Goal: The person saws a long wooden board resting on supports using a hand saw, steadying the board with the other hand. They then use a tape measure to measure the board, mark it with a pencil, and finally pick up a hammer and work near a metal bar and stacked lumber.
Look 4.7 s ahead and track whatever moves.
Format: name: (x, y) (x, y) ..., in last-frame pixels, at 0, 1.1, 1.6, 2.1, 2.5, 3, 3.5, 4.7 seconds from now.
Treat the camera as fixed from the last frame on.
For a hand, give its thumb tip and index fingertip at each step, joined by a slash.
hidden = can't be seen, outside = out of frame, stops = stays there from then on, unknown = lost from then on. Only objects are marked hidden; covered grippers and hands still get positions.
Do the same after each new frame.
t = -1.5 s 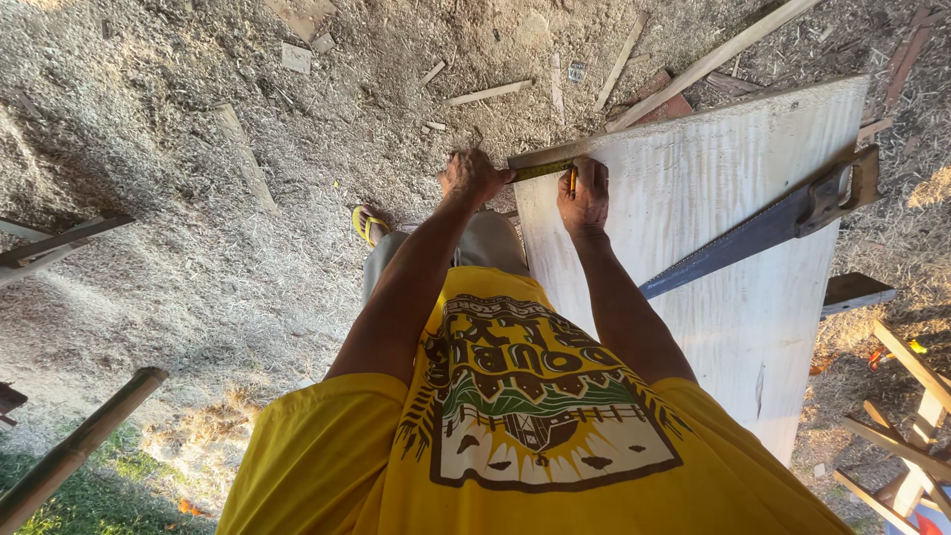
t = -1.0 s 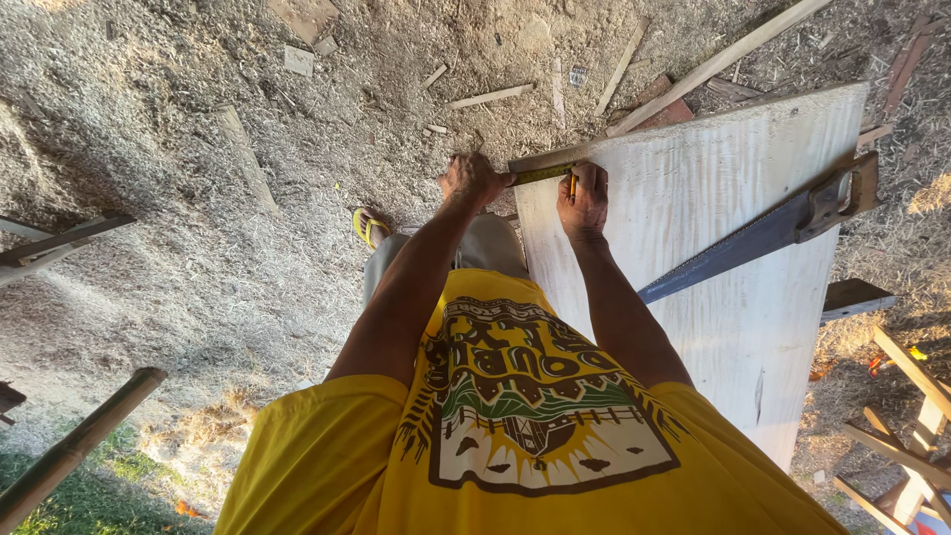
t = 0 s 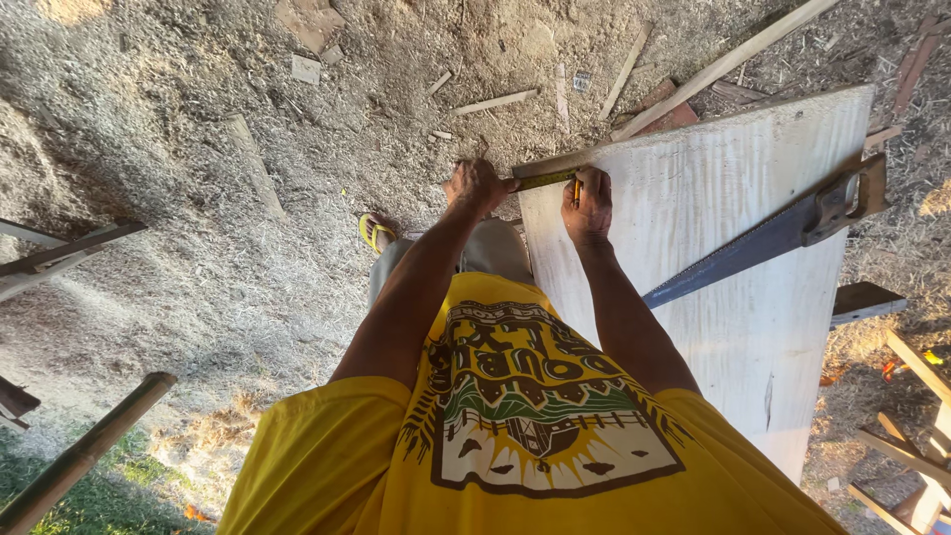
tape measure: (502, 186) (489, 153) (516, 93) (653, 159) (688, 180) (685, 169) (685, 169) hidden
orange pencil: (576, 192) (600, 222) (622, 217) (643, 213) (659, 209) (698, 215) (711, 224) hidden
hand saw with wooden handle: (780, 232) (780, 232) (780, 232) (780, 232) (780, 232) (780, 232) (770, 264) outside
left hand: (522, 183)/(490, 187) (537, 153)/(490, 149) (564, 88)/(519, 88) (652, 191)/(638, 159) (698, 200)/(721, 185) (729, 188)/(787, 197) (723, 165)/(777, 174) outside
right hand: (572, 173)/(578, 163) (598, 219)/(627, 213) (581, 171)/(610, 156) (619, 185)/(643, 188) (659, 200)/(664, 209) (694, 208)/(694, 216) (713, 221)/(708, 223) outside

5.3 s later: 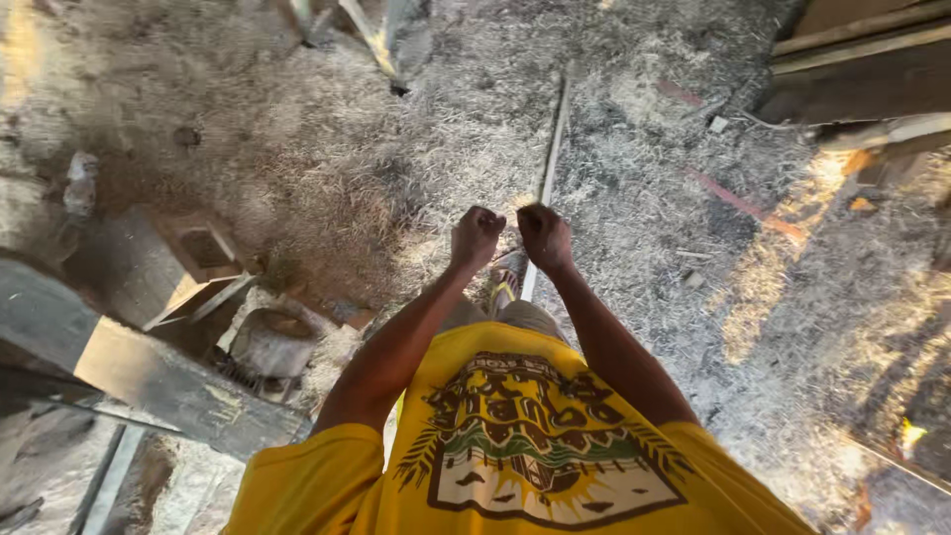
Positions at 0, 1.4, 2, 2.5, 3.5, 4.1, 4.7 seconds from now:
left hand: (505, 218)/(492, 218) outside outside outside outside outside outside
right hand: (521, 214)/(523, 209) outside outside outside outside outside outside

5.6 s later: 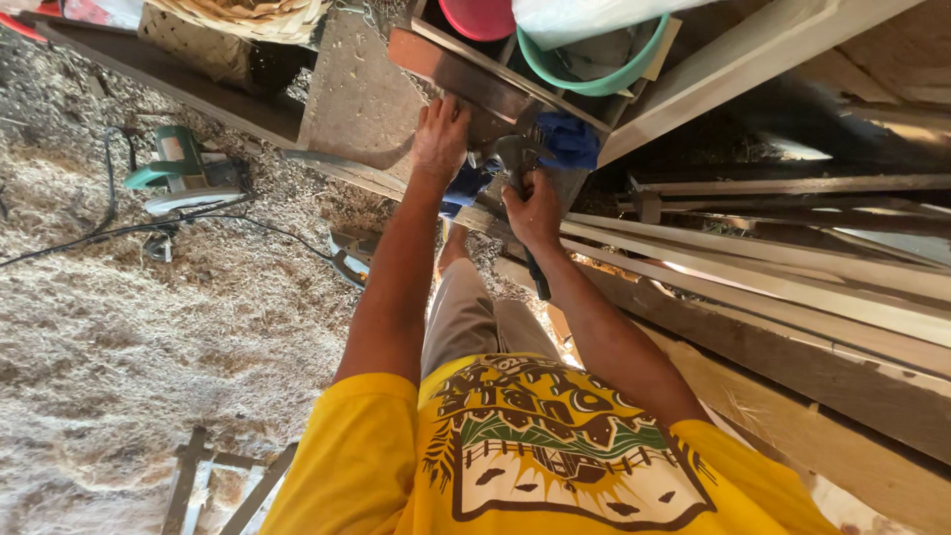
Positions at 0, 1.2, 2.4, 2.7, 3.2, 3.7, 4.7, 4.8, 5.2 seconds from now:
black-handled claw hammer: (525, 208) (523, 202) (520, 204) (524, 208) (523, 209) (523, 213) (505, 220) (509, 220) (511, 200)
left hand: (470, 117)/(475, 95) (460, 130)/(464, 114) (453, 116)/(452, 114) (453, 109)/(448, 113) (452, 131)/(448, 124) (453, 128)/(467, 107) (470, 212)/(456, 190) (476, 212)/(462, 191) (442, 162)/(442, 159)
right hand: (496, 176)/(515, 177) (490, 168)/(504, 169) (494, 167)/(505, 170) (497, 164)/(513, 172) (498, 170)/(511, 178) (501, 177)/(515, 182) (473, 207)/(475, 210) (478, 206)/(478, 211) (474, 173)/(480, 181)

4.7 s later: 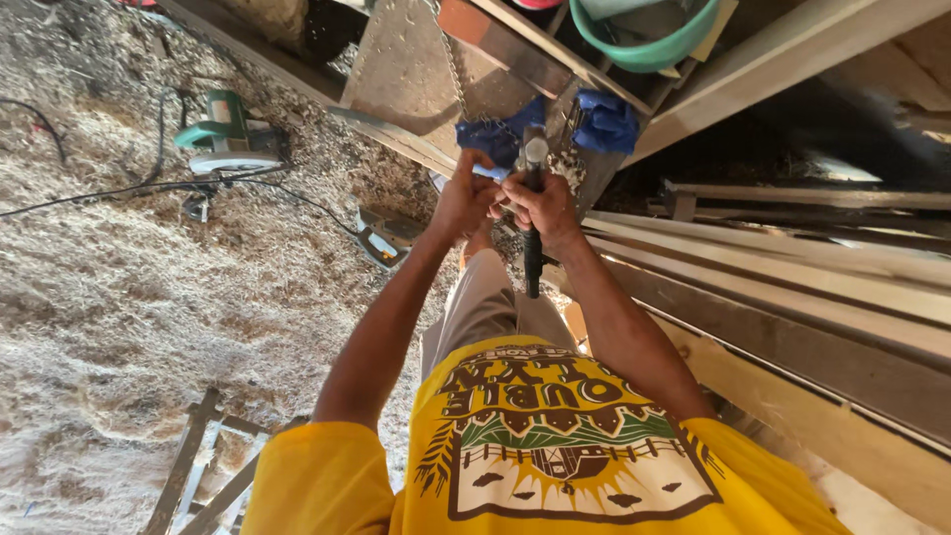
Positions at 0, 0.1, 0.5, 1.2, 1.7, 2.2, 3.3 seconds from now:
black-handled claw hammer: (533, 208) (537, 209) (542, 184) (549, 217) (579, 329) (582, 505) outside
long grey metal bar: hidden hidden hidden hidden (747, 509) (747, 509) outside
left hand: (500, 190)/(489, 166) (506, 190)/(494, 168) (478, 136)/(478, 134) (468, 126)/(471, 100) (568, 274)/(566, 255) (591, 440)/(599, 416) outside
right hand: (505, 181)/(505, 185) (509, 180)/(509, 186) (509, 145)/(514, 154) (526, 175)/(533, 185) (574, 292)/(574, 291) (596, 485)/(595, 477) outside

